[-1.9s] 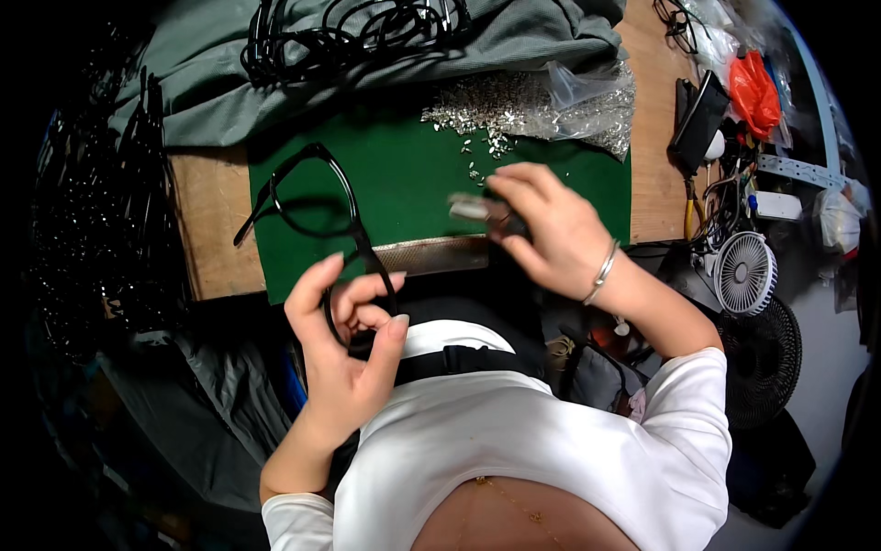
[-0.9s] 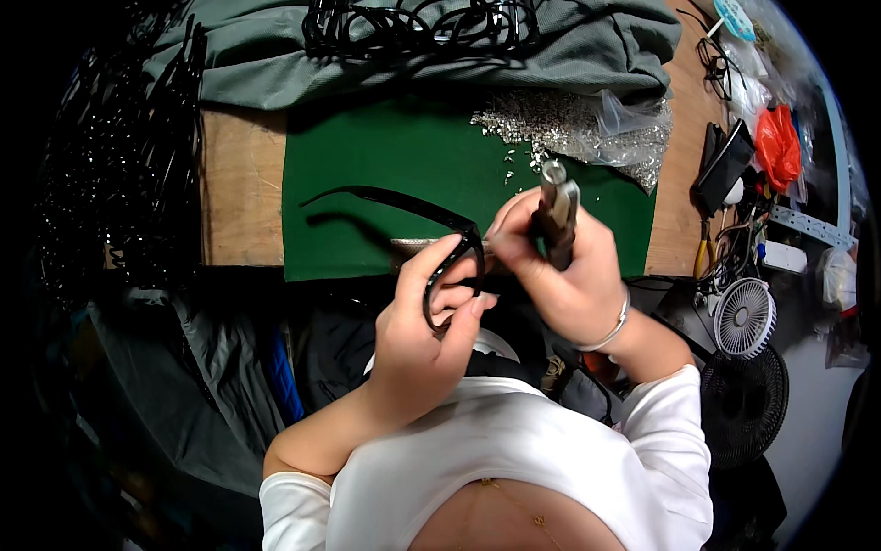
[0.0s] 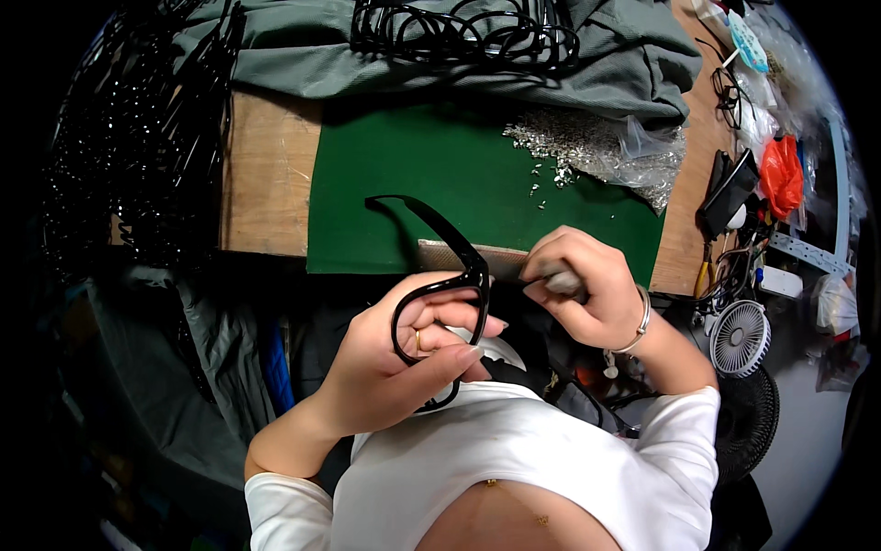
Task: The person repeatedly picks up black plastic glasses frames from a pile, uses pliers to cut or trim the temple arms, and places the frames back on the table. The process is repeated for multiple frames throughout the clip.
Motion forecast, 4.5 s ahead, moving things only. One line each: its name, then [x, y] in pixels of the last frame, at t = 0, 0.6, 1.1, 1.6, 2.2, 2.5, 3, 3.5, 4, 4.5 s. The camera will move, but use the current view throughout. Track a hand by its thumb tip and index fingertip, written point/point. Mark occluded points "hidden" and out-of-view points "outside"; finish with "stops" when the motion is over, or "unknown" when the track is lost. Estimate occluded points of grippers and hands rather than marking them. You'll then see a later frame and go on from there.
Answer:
pliers with dark handles: [562, 282] [512, 310] [515, 289] [518, 272] [510, 249] [504, 248] [501, 241] [562, 231] [720, 119] [659, 64]
black glasses frame: [447, 328] [444, 341] [543, 275] [477, 49] hidden hidden hidden hidden hidden hidden
stack of black glasses frames: [464, 36] [464, 36] [464, 36] [461, 26] [162, 15] outside stops
large grey cloth: [468, 66] [468, 66] [468, 66] [468, 66] [468, 66] [468, 66] [468, 66] outside outside outside
left hand: [468, 352]/[463, 278] [446, 351]/[466, 323] [547, 291]/[595, 267] [513, 66]/[494, 41] [143, 132]/[162, 103] [181, 9]/outside unknown
right hand: [533, 290]/[539, 271] [516, 305]/[526, 283] [522, 296]/[521, 278] [526, 281]/[520, 253] [511, 257]/[507, 234] [508, 254]/[504, 231] [505, 249]/[502, 223] [535, 224]/[544, 211] [705, 106]/[697, 100] [647, 9]/[628, 28]

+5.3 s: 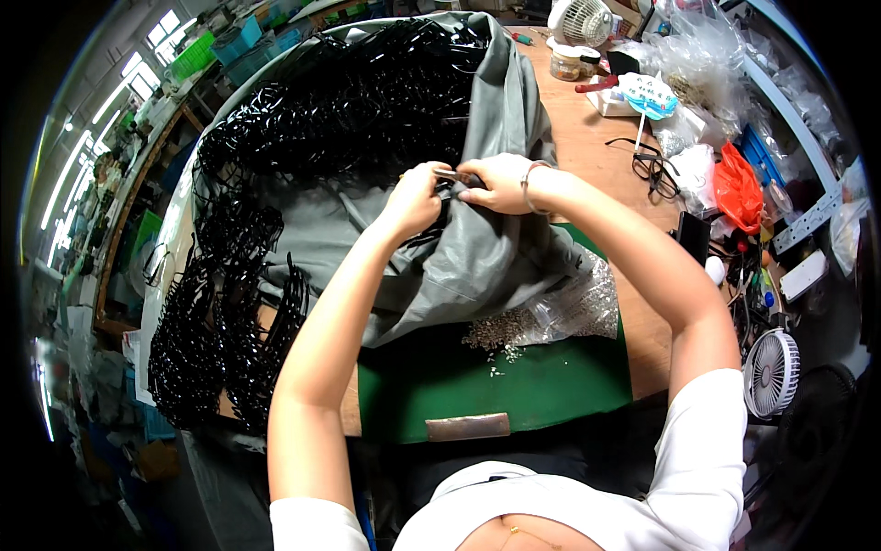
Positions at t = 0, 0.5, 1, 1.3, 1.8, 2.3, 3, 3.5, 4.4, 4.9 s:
pliers with dark handles: [465, 178] [544, 247] [538, 182] [494, 173] [415, 141] [405, 155] [501, 402] [491, 415] [529, 422] [521, 392]
large grey cloth: [440, 248] [456, 281] [448, 282] stops
tangled bunch of black glasses frames: hidden [446, 209] [446, 209] [443, 212] [377, 176] [352, 203] [418, 266] stops
black glasses frame: hidden hidden hidden hidden hidden hidden hidden hidden [383, 377] [396, 409]
left hand: [427, 196]/[445, 169] [450, 251]/[449, 214] [457, 250]/[457, 240] [459, 224]/[467, 241] [396, 166]/[419, 167] [375, 95]/[395, 138] [339, 217]/[337, 230] [368, 217]/[356, 228] [410, 442]/[366, 386] [434, 457]/[378, 414]
right hand: [468, 196]/[463, 173] [558, 257]/[550, 241] [522, 215]/[514, 204] [483, 189]/[502, 199] [407, 168]/[409, 159] [362, 184]/[383, 156] [490, 419]/[490, 410] [485, 425]/[483, 415] [539, 425]/[523, 405] [534, 398]/[519, 370]

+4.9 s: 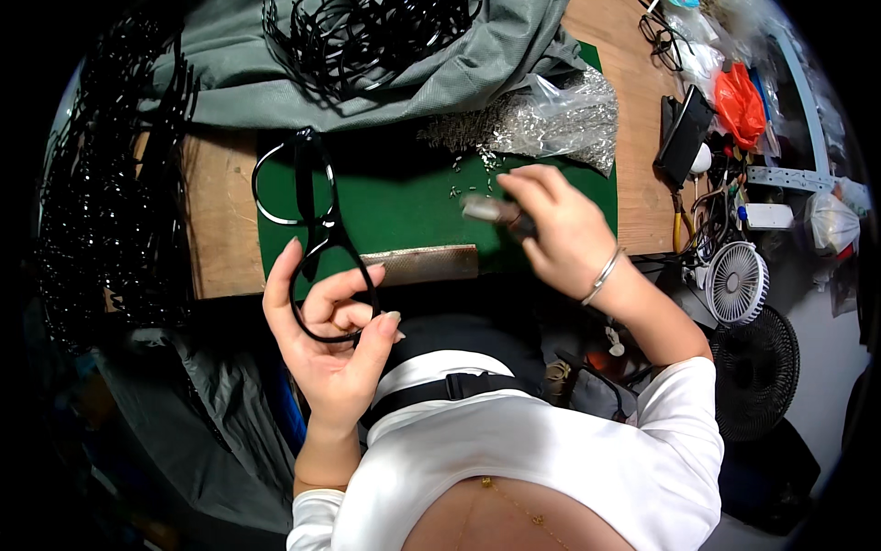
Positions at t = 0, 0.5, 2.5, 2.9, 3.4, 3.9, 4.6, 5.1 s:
pliers with dark handles: [507, 215] [474, 183] [480, 294] [480, 294] [477, 285] [499, 220] [490, 176] [499, 185]
black glasses frame: [322, 230] [345, 206] [396, 201] [400, 193] [395, 192] [368, 239] [417, 309] [438, 289]
left hand: [389, 314]/[292, 243] [427, 299]/[318, 220] [437, 314]/[369, 206] [441, 310]/[367, 198] [436, 303]/[366, 199] [413, 326]/[340, 244] [433, 307]/[419, 261] [461, 304]/[435, 244]
right hand: [523, 226]/[509, 181] [482, 201]/[480, 184] [481, 326]/[492, 301] [476, 328]/[492, 310] [471, 319]/[494, 302] [509, 236]/[496, 192] [497, 196]/[498, 187] [499, 202]/[502, 186]

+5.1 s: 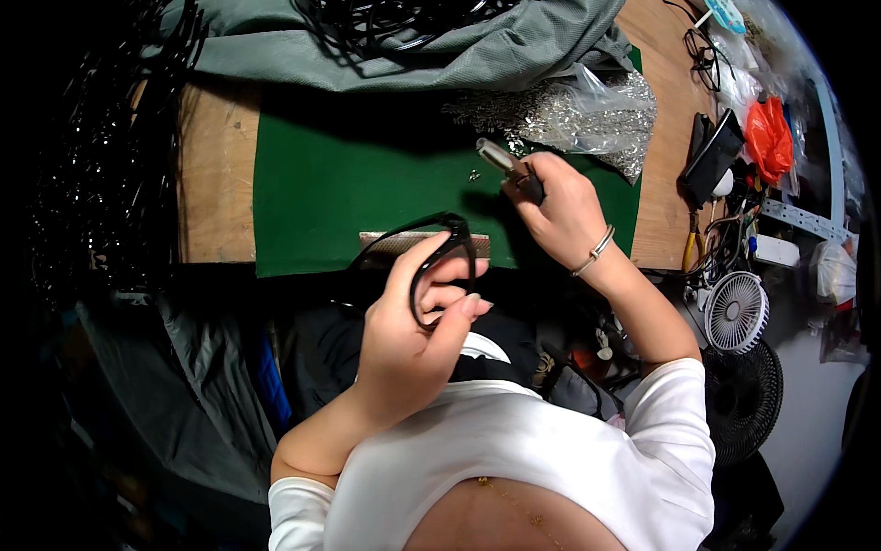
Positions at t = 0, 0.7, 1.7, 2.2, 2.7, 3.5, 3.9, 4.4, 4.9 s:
pliers with dark handles: [520, 175] [509, 184] [529, 179] [516, 264] [488, 297] [532, 198] [522, 189] [532, 227] [527, 221]
black glasses frame: [445, 282] [443, 268] [451, 281] [422, 332] [414, 351] [449, 365] [265, 197] [269, 220] [269, 220]
black glasses frame: hidden hidden hidden hidden hidden hidden hidden outside [409, 240]
left hand: [468, 302]/[447, 232] [442, 282]/[437, 227] [481, 306]/[457, 232] [443, 343]/[443, 271] [418, 355]/[435, 322] [449, 356]/[490, 331] [294, 200]/[302, 155] outside [420, 371]/[364, 232]
right hand: [517, 193]/[522, 177] [523, 200]/[522, 179] [481, 220]/[476, 219] [505, 277]/[506, 256] [485, 293]/[498, 272] [488, 258]/[520, 249] [498, 215]/[494, 201] [518, 252]/[517, 234] [546, 235]/[539, 188]

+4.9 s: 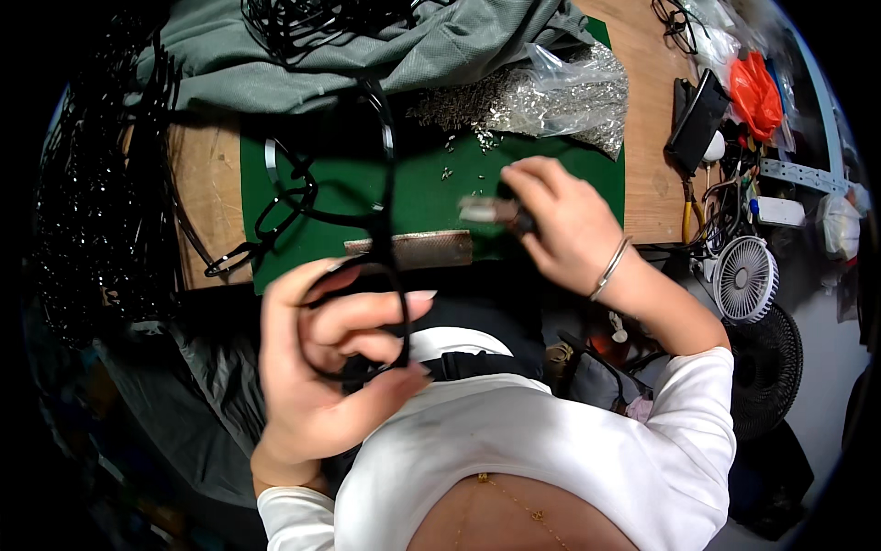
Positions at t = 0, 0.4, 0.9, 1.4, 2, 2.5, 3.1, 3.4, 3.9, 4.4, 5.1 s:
pliers with dark handles: [507, 212] [479, 169] [569, 217] [548, 182] [566, 231] [512, 297] [511, 204] [484, 186] [493, 189] [507, 187] [502, 287]
black glasses frame: [374, 245] [344, 185] [413, 135] [430, 125] [388, 168] [425, 168] [405, 251] [420, 298] [426, 286] [435, 273] [401, 346]
left hand: [401, 369]/[330, 243] [443, 323]/[297, 195] [496, 248]/[395, 149] [496, 256]/[412, 128] [489, 327]/[381, 166] [460, 318]/[380, 171] [428, 394]/[331, 226] [449, 408]/[385, 267] [455, 307]/[435, 255] [472, 299]/[444, 236] [438, 358]/[434, 297]
right hand: [528, 223]/[513, 178] [496, 184]/[495, 166] [502, 239]/[510, 229] [511, 236]/[501, 236] [538, 304]/[514, 289] [493, 335]/[522, 314] [509, 225]/[507, 209] [495, 201]/[497, 188] [488, 210]/[491, 193] [465, 228]/[467, 229] [498, 309]/[490, 286]

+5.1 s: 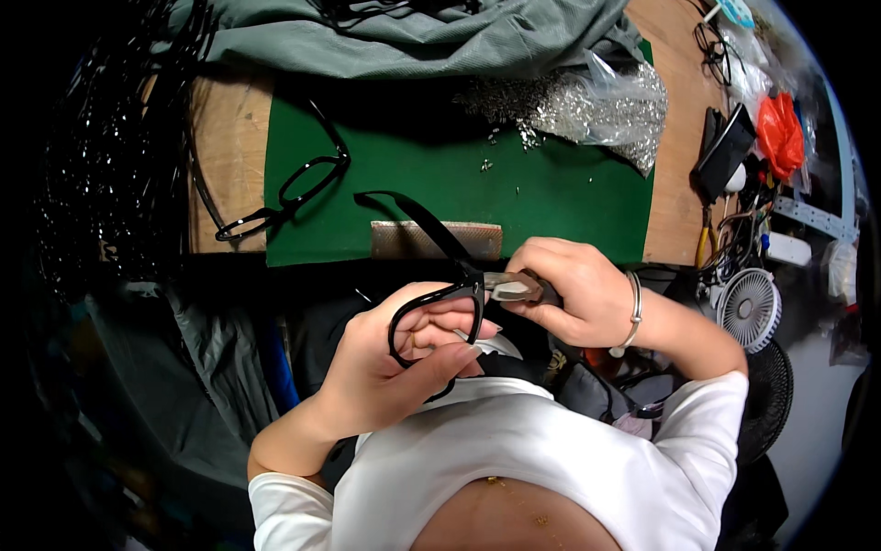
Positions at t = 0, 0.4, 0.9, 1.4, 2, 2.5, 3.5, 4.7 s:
pliers with dark handles: [530, 288] [507, 301] [535, 263] [530, 244] [510, 191] [523, 164] [634, 227] [544, 305]
black glasses frame: [443, 337] [434, 343] [407, 297] [300, 204] stops
black glasses frame: hidden hidden hidden hidden outside [466, 258] [521, 148] [491, 161]
left hand: [462, 353]/[467, 290] [450, 355]/[461, 314] [432, 317]/[436, 276] [330, 171]/[302, 99] unknown
right hand: [524, 310]/[519, 286] [508, 292]/[520, 278] [522, 270]/[525, 248] [518, 253]/[525, 232] [540, 210]/[524, 156] [534, 181]/[537, 164] [576, 257]/[579, 246] [532, 338]/[543, 312]

